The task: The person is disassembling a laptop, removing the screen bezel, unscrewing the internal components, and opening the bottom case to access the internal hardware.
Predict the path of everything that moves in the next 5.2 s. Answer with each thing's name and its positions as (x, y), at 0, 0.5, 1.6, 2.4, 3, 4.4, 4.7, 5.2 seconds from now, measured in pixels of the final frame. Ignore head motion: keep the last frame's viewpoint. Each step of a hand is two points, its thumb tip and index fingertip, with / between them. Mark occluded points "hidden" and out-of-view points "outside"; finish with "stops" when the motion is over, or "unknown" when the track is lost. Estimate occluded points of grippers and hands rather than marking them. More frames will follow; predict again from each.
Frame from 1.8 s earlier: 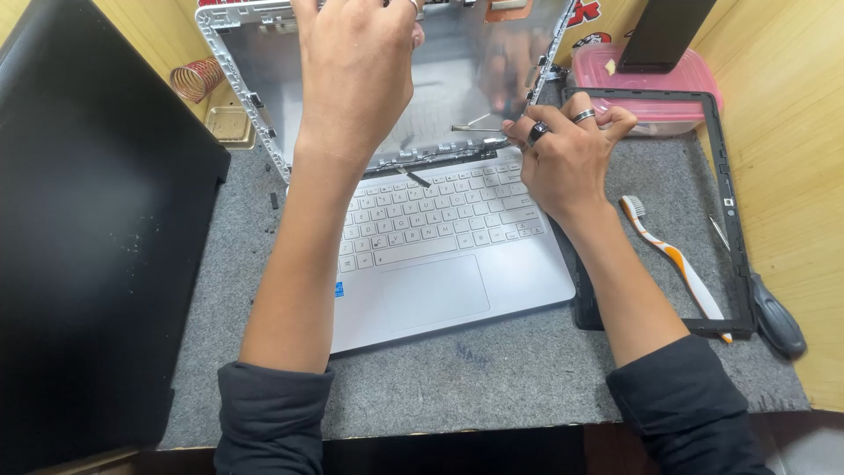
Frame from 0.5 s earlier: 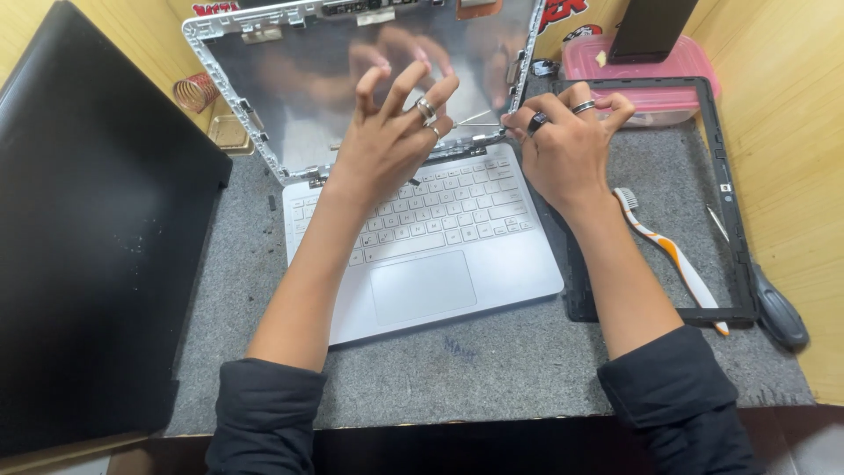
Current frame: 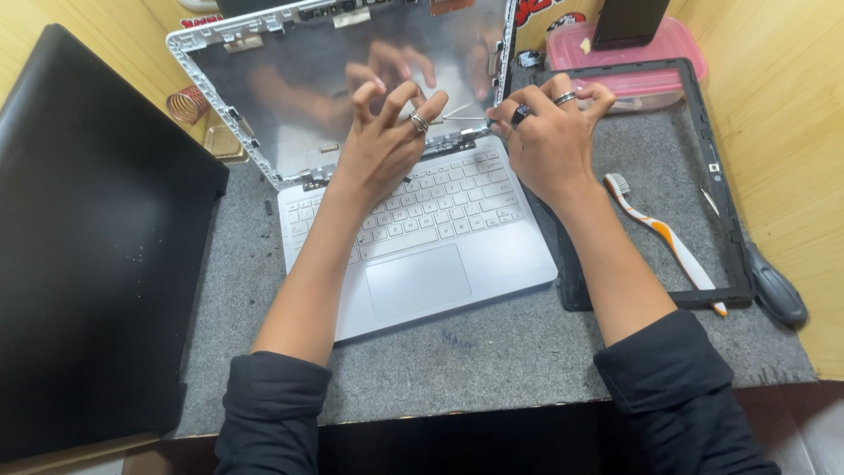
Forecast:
white laptop: (402, 178) (402, 178) (402, 178) (375, 185) stops
teal screwdriver with red cap: (496, 120) (496, 122) (469, 121) (506, 89) (334, 45) (292, 48) (285, 48) (299, 57)
left hand: (398, 134)/(412, 140) (393, 129)/(402, 125) (196, 107)/(217, 99) (220, 87)/(217, 63) (201, 63)/(225, 83) (218, 73)/(229, 62) (223, 76)/(234, 67) (215, 76)/(231, 61)
right hand: (498, 116)/(496, 120) (502, 115)/(499, 127) (474, 119)/(469, 121) (495, 91)/(497, 78) (336, 42)/(322, 42) (311, 40)/(274, 60) (315, 47)/(272, 61) (291, 52)/(301, 51)

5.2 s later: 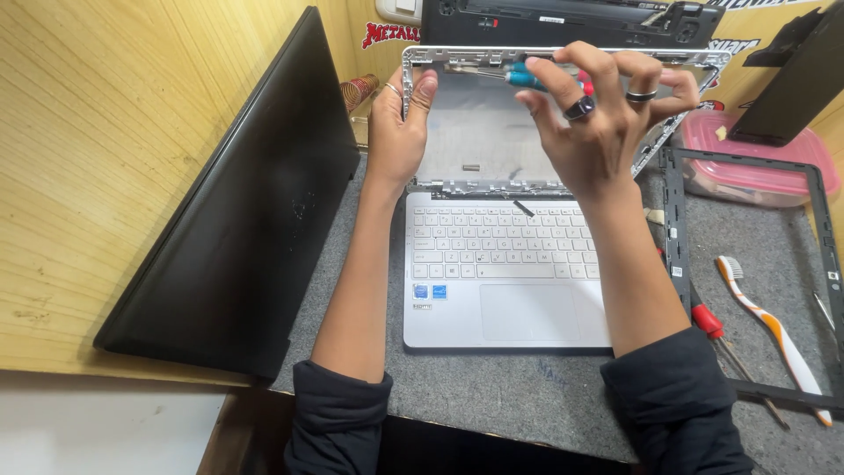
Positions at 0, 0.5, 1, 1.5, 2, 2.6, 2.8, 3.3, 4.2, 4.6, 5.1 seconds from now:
teal screwdriver with red cap: (525, 79) (528, 79) (558, 81) (553, 79) (537, 77) (525, 81) (523, 82) (521, 81) (519, 81) (612, 39) (550, 75)
left hand: (433, 77)/(438, 65) (432, 74)/(437, 70) (433, 76)/(438, 68) (434, 74)/(439, 71) (434, 76)/(436, 66) (436, 76)/(437, 65) (434, 77)/(438, 73) (434, 80)/(437, 67) (436, 81)/(440, 67) (434, 77)/(435, 86) (433, 76)/(432, 68)
right hand: (520, 73)/(529, 75) (536, 82)/(545, 86) (582, 72)/(579, 94) (577, 74)/(572, 86) (606, 91)/(554, 87) (575, 84)/(538, 90) (565, 73)/(537, 96) (558, 68)/(536, 100) (557, 59)/(544, 98) (638, 39)/(642, 42) (588, 75)/(559, 70)

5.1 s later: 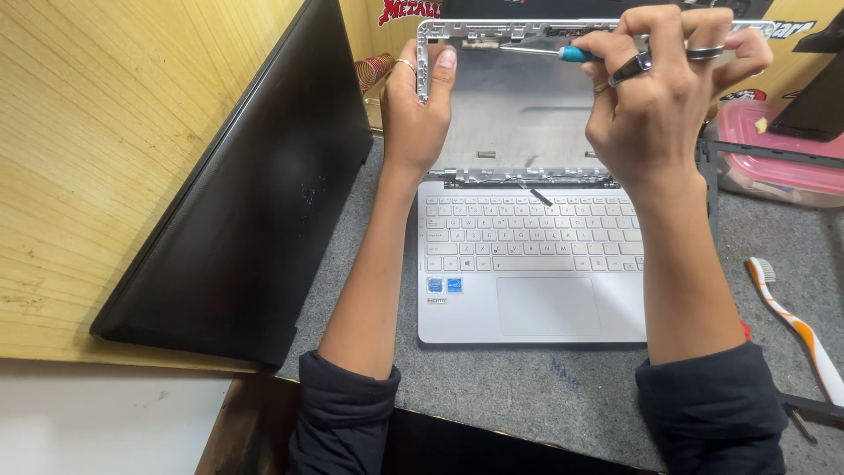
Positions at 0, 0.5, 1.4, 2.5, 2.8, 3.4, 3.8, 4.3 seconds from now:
teal screwdriver with red cap: (576, 54) (573, 55) (565, 54) (559, 57) (544, 64) (543, 60) (532, 73) (606, 19)
left hand: (449, 54)/(448, 45) (448, 52)/(450, 49) (449, 52)/(448, 40) (448, 51)/(453, 50) (448, 53)/(454, 50) (451, 54)/(455, 47) (450, 54)/(452, 50) (450, 51)/(425, 28)
right hand: (619, 55)/(587, 49) (611, 62)/(577, 51) (601, 57)/(568, 54) (602, 63)/(561, 49) (580, 64)/(542, 49) (571, 67)/(537, 54) (555, 83)/(534, 81) (635, 9)/(593, 48)

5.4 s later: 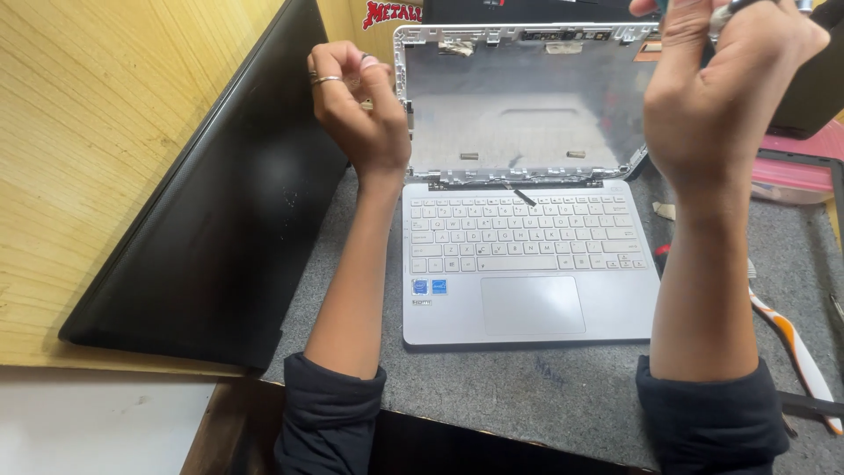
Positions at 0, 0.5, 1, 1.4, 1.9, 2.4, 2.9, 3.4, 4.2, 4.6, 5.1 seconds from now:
white laptop: (522, 189) (533, 191) (539, 189) (549, 183) (555, 185) (549, 187) stops
teal screwdriver with red cap: (662, 7) (712, 23) (757, 38) (770, 54) (768, 53) (771, 50) (752, 59) (759, 54) stops
left hand: (367, 62)/(369, 72) (458, 44)/(428, 11) (448, 55)/(438, 1) (633, 43)/outside (643, 37)/(665, 14) (642, 39)/(663, 16) (641, 37)/(663, 15) (642, 38)/(664, 16) (640, 39)/(662, 17) (624, 45)/(661, 24) (619, 45)/(657, 31)
right hand: outside/(633, 25) outside/(832, 59) (757, 30)/(771, 25) (782, 51)/(779, 42) (776, 61)/(774, 40) (780, 53)/(773, 34) (761, 56)/(757, 46) (770, 53)/(763, 40) (763, 50)/(754, 36) (759, 46)/(752, 40) (742, 51)/(780, 39)

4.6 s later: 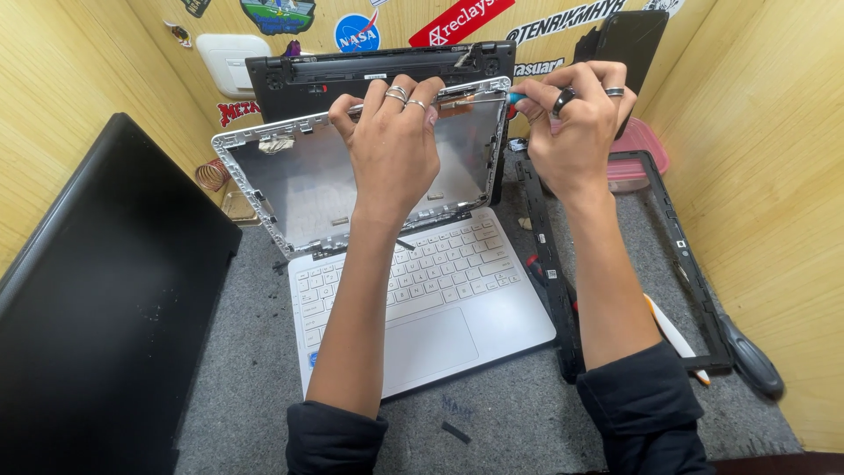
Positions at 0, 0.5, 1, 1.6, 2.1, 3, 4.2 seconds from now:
teal screwdriver with red cap: (520, 98) (523, 96) (520, 94) (512, 99) (544, 79) (573, 62) (581, 112)
left hand: (417, 111)/(440, 90) (415, 112)/(438, 97) (412, 108)/(437, 94) (410, 111)/(439, 98) (412, 118)/(439, 89) (453, 97)/(456, 103) (455, 177)/(450, 170)
right hand: (526, 89)/(515, 88) (514, 96)/(535, 83) (566, 86)/(563, 82) (553, 89)/(563, 85) (586, 78)/(592, 74) (635, 53)/(643, 53) (627, 60)/(626, 57)

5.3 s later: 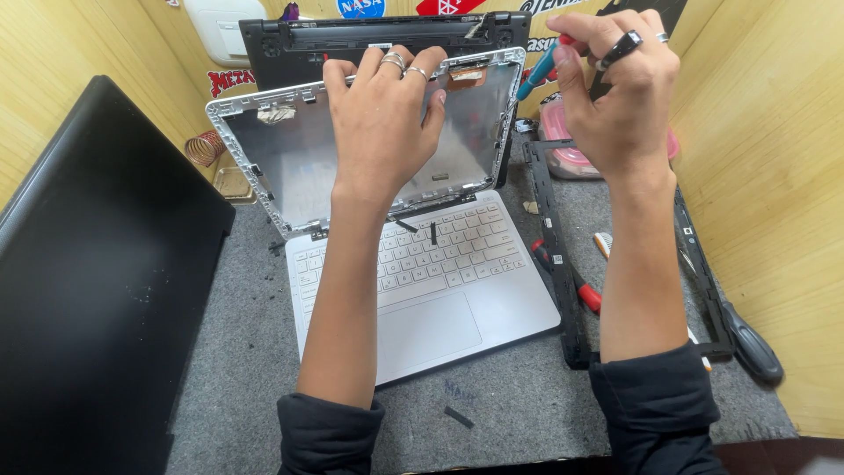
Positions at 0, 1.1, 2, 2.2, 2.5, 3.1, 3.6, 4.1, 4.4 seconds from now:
teal screwdriver with red cap: (533, 79) (520, 85) (510, 89) (508, 90) (510, 91) (504, 76) (583, 52) (571, 57) (573, 57)
left hand: (432, 91)/(437, 61) (429, 90)/(435, 64) (430, 89)/(439, 61) (430, 89)/(439, 63) (429, 90)/(438, 64) (470, 153)/(476, 150) (489, 140)/(484, 152) (476, 145)/(482, 146) (473, 153)/(478, 161)
right hand: (558, 42)/(553, 29) (538, 42)/(537, 25) (524, 59)/(520, 26) (521, 62)/(516, 25) (521, 65)/(524, 26) (515, 58)/(542, 55) (624, 13)/(630, 49) (606, 22)/(616, 58) (606, 20)/(613, 57)

